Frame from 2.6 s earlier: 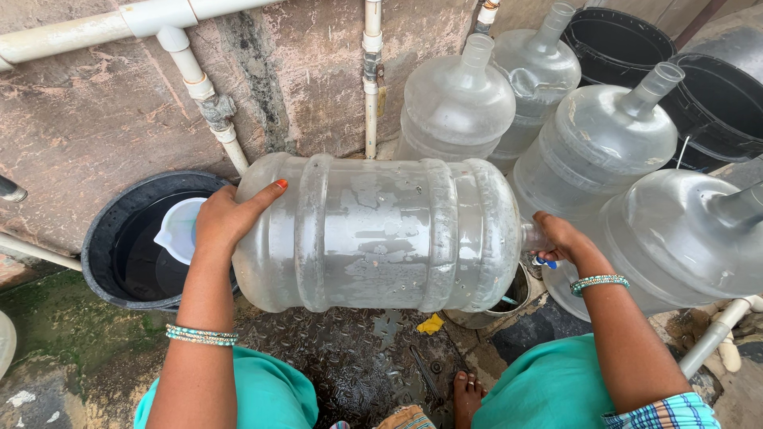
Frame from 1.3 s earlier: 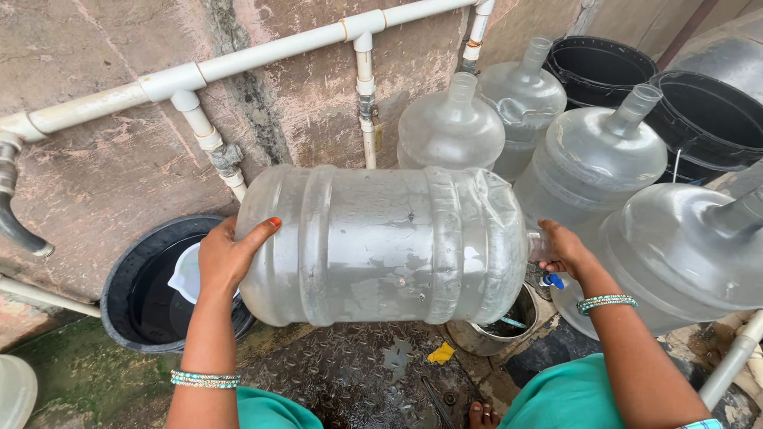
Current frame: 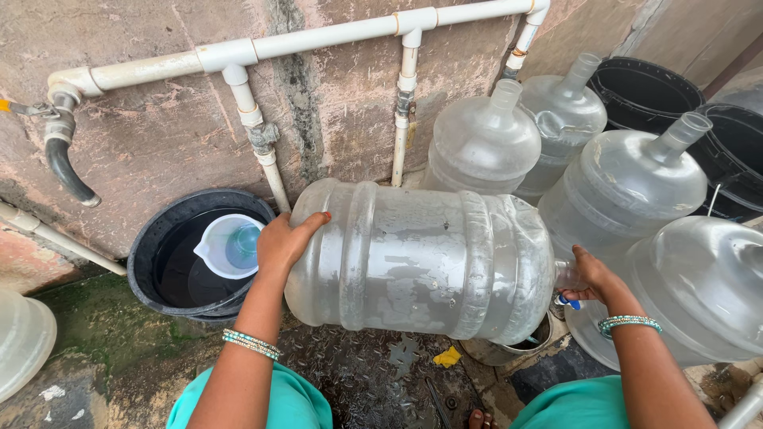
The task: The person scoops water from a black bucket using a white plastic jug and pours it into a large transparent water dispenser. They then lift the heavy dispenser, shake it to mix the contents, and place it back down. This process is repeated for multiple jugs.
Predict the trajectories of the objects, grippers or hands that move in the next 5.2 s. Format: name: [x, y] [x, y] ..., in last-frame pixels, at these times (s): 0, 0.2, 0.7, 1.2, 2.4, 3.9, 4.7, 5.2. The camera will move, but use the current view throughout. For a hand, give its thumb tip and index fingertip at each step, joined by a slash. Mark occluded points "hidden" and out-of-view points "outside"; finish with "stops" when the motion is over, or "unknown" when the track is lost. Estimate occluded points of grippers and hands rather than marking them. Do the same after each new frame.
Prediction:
large transparent water dispenser bottle: [420, 260] [422, 262] [414, 258] [424, 214] [428, 237] [457, 248] stops
left hand: [326, 218]/[297, 225] [338, 220]/[300, 228] [326, 213]/[289, 215] [317, 206]/[289, 186] [321, 210]/[310, 198] [349, 227]/[329, 219] [352, 230]/[336, 215] [350, 233]/[332, 217]
right hand: [572, 242]/[554, 274] [573, 240]/[554, 276] [574, 232]/[554, 261] [592, 220]/[564, 234] [581, 229]/[565, 243] [600, 240]/[590, 253] stops

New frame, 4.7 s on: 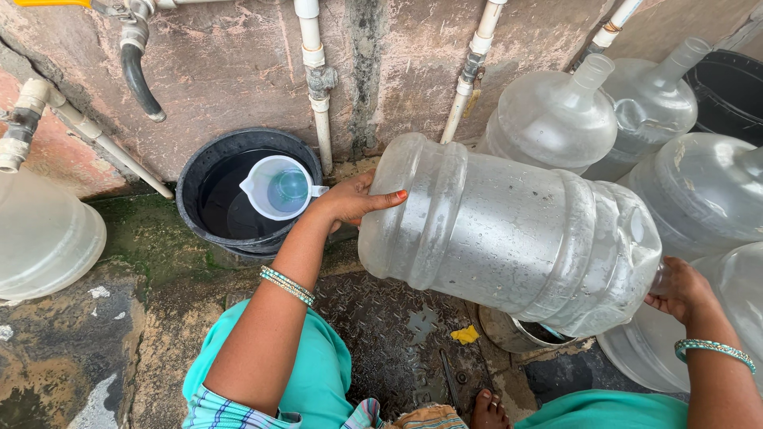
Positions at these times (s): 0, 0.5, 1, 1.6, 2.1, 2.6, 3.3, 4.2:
large transparent water dispenser bottle: [508, 232] [507, 235] [507, 237] [504, 237] [499, 240] [523, 227] [510, 223] [490, 162]
left hand: [403, 197]/[385, 179] [401, 201]/[381, 180] [401, 203]/[378, 185] [397, 212]/[379, 190] [400, 211]/[379, 188] [370, 216]/[397, 157] [367, 138]/[368, 153] [381, 158]/[356, 106]
right hand: [665, 253]/[648, 263] [664, 254]/[648, 264] [665, 254]/[648, 265] [662, 255]/[649, 266] [658, 255]/[643, 266] [665, 255]/[646, 256] [643, 260]/[633, 259] [660, 228]/[627, 221]

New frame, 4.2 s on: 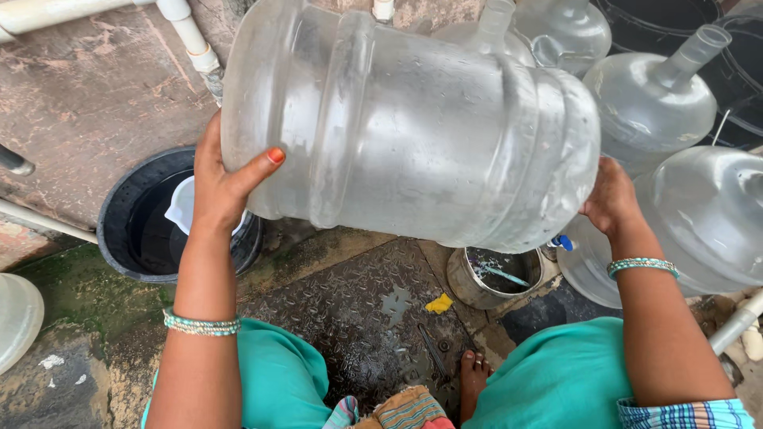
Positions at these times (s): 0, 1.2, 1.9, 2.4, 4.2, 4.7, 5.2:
large transparent water dispenser bottle: [411, 129] [399, 165] [388, 210] [390, 181] [429, 120] [591, 121] [679, 132]
left hand: [281, 154]/[246, 103] [268, 151]/[251, 133] [276, 166]/[255, 177] [278, 156]/[241, 151] unknown
right hand: [597, 154]/[566, 154] [594, 153]/[566, 164] [559, 168]/[545, 181] [568, 168]/[548, 186] [422, 199]/[396, 183] [445, 214]/[417, 198] [546, 208]/[519, 189]

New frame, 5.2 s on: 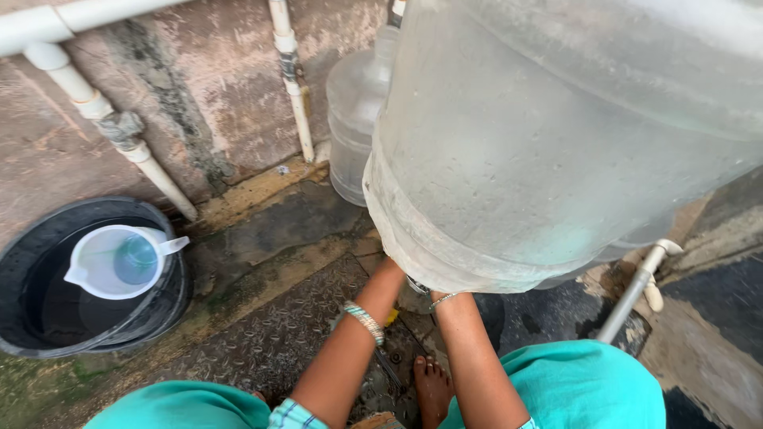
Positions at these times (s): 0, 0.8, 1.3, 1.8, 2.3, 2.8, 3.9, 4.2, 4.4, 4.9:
large transparent water dispenser bottle: [548, 131] [489, 120] [487, 67] [461, 43] [509, 89] [464, 108] [309, 215] [324, 233] [318, 239] [312, 243]
left hand: [457, 254]/[426, 199] [468, 226]/[440, 193] [459, 218]/[438, 188] [444, 215]/[428, 188] [450, 214]/[440, 201] [456, 226]/[442, 209] [322, 133]/[366, 107] [309, 167]/[360, 151] [311, 166]/[366, 176] [137, 248]/[110, 228]
right hand: [457, 210]/[432, 196] [457, 242]/[459, 239] [426, 244]/[431, 231] [425, 203]/[410, 189] [434, 210]/[417, 200] [453, 223]/[439, 215] [441, 238]/[445, 232] [425, 174]/[422, 162] [349, 171]/[355, 136] [312, 191]/[336, 159]

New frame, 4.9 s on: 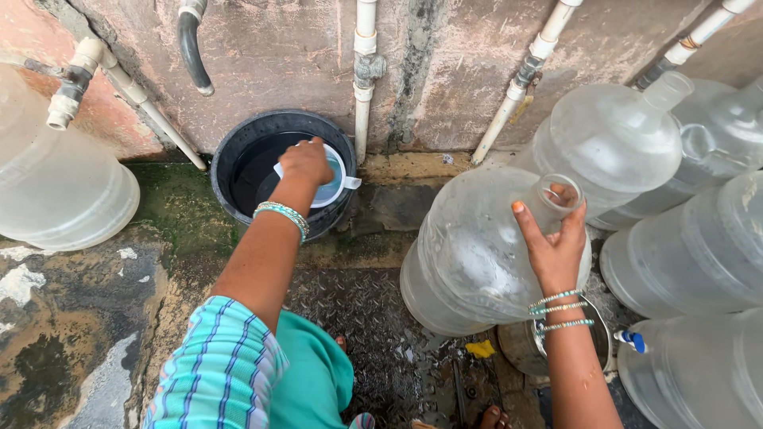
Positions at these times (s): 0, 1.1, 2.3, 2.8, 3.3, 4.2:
large transparent water dispenser bottle: [483, 253] [473, 240] [475, 249] [476, 263] stops
white plastic jug: [316, 174] [284, 165] [344, 119] [522, 95] [554, 121] [584, 104]
left hand: [331, 173]/[319, 146] [264, 141]/[272, 135] [301, 91]/[308, 75] [468, 62]/[486, 24] [502, 83]/[529, 43] [534, 63]/[568, 27]
right hand: [517, 206]/[556, 188] [520, 208]/[554, 189] [499, 196]/[543, 182] [491, 209]/[540, 186] [490, 208]/[533, 186] [488, 209]/[532, 191]

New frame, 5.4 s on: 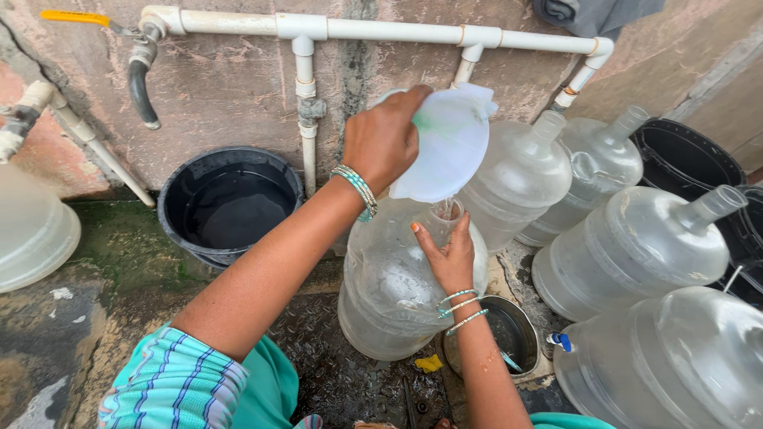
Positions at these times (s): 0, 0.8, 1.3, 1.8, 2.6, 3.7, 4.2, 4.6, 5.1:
large transparent water dispenser bottle: [403, 276] [398, 271] [391, 268] [481, 229] [481, 171] [427, 219] [458, 159] [416, 258] [458, 180]
white plastic jug: [439, 143] [245, 222] [245, 214] stops
left hand: [402, 125]/[420, 90] [260, 194]/[276, 192] [312, 221]/[312, 222] [350, 243]/[381, 244] [355, 152]/[328, 105] [339, 163]/[313, 140] [277, 138]/[291, 109] [345, 189]/[313, 187] [307, 149]/[314, 129]
right hand: [415, 229]/[450, 209] [422, 232]/[455, 210] [402, 218]/[428, 205] [614, 90]/[627, 90] [651, 257]/[617, 249] [562, 281]/[535, 285] [638, 270]/[614, 253] [571, 294]/[549, 315] [617, 273]/[596, 258]

